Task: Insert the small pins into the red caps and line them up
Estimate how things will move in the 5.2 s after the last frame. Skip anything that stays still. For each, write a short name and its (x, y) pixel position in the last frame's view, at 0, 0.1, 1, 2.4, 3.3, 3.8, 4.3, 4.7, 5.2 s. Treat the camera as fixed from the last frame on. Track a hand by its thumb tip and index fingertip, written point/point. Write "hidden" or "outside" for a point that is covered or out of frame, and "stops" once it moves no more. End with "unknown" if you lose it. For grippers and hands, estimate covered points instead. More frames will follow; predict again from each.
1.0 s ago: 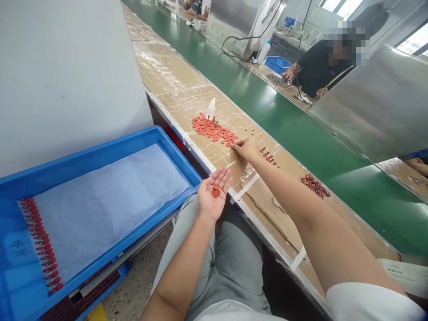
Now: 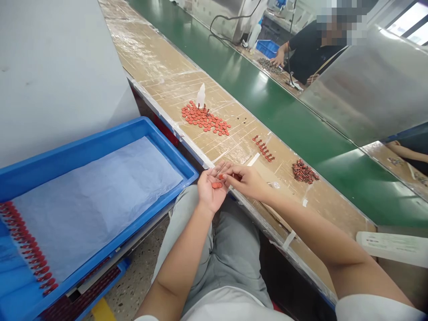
round red cap: (221, 177) (230, 173) (258, 185) (252, 181) (257, 184) (260, 186) (261, 186) (260, 185) (268, 192)
small dark red pin: hidden hidden hidden (300, 179) (289, 182) (287, 181) (286, 182) (286, 181) (295, 186)
left hand: (214, 169)/(223, 162) (218, 170)/(223, 163) (257, 189)/(252, 178) (250, 183)/(250, 178) (257, 186)/(256, 181) (261, 189)/(258, 181) (261, 189)/(258, 182) (261, 188)/(257, 182) (268, 193)/(266, 189)
right hand: (225, 177)/(222, 180) (230, 175)/(227, 180) (266, 188)/(258, 196) (300, 179)/(297, 178) (291, 183)/(290, 180) (287, 185)/(288, 181) (286, 185)/(286, 182) (286, 184)/(285, 182) (301, 187)/(297, 185)

